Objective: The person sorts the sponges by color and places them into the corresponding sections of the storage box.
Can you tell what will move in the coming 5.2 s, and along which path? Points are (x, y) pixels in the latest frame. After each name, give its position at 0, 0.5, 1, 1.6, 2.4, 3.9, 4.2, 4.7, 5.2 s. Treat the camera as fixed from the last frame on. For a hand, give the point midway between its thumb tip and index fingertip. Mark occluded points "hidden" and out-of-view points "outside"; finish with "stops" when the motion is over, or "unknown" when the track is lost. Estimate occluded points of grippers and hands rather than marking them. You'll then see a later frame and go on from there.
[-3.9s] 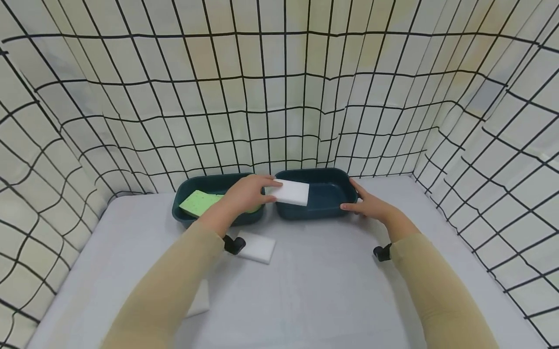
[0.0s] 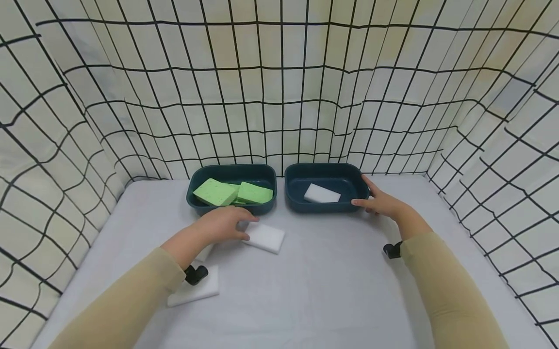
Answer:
white rectangular sponge: (264, 237) (265, 237) (263, 238) (266, 236) (284, 210) (331, 190) (338, 191) stops
left hand: (244, 230) (244, 233) (243, 234) (246, 232) (262, 211) (312, 186) stops

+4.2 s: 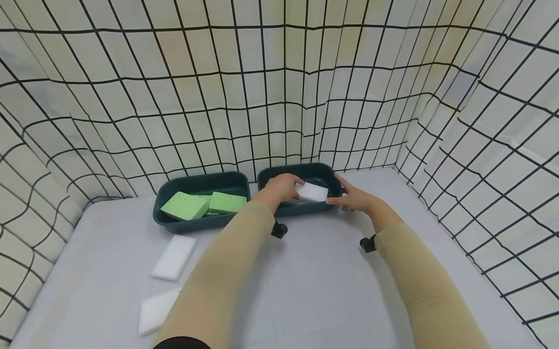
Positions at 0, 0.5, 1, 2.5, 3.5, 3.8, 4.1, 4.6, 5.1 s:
white rectangular sponge: (174, 258) (174, 258) (174, 258) (174, 258) (174, 258) (162, 263) (161, 264) (162, 262) (168, 263)
left hand: (291, 190) (291, 189) (289, 187) (208, 222) (157, 264) (162, 265) stops

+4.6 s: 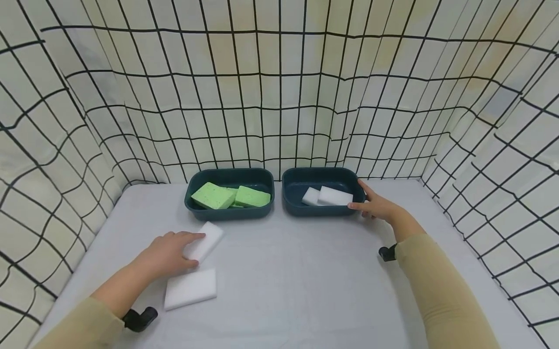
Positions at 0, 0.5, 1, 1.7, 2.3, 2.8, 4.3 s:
white rectangular sponge: (203, 242) (208, 244) (207, 244) (204, 243) (216, 236) (250, 211) (305, 194)
left hand: (193, 250) (192, 249) (186, 249) (183, 247) (193, 238) (225, 214) (284, 189)

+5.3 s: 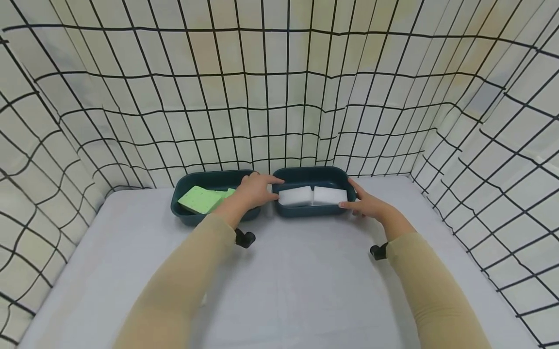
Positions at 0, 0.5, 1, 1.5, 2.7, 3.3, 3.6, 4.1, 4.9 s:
white rectangular sponge: (205, 299) (205, 299) (205, 299) (205, 299) (173, 296) (218, 272) (217, 273) (215, 273) (222, 255)
left hand: (271, 189) (248, 199) (211, 226) (177, 274) (178, 287) (215, 269) (214, 272) (203, 273) (206, 256)

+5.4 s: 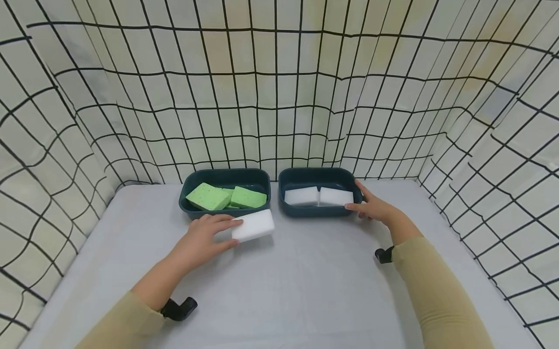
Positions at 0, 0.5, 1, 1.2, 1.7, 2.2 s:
white rectangular sponge: (252, 226) (284, 202) (307, 182) stops
left hand: (230, 232) (261, 207) (287, 184) (292, 184) (295, 184) (294, 180)

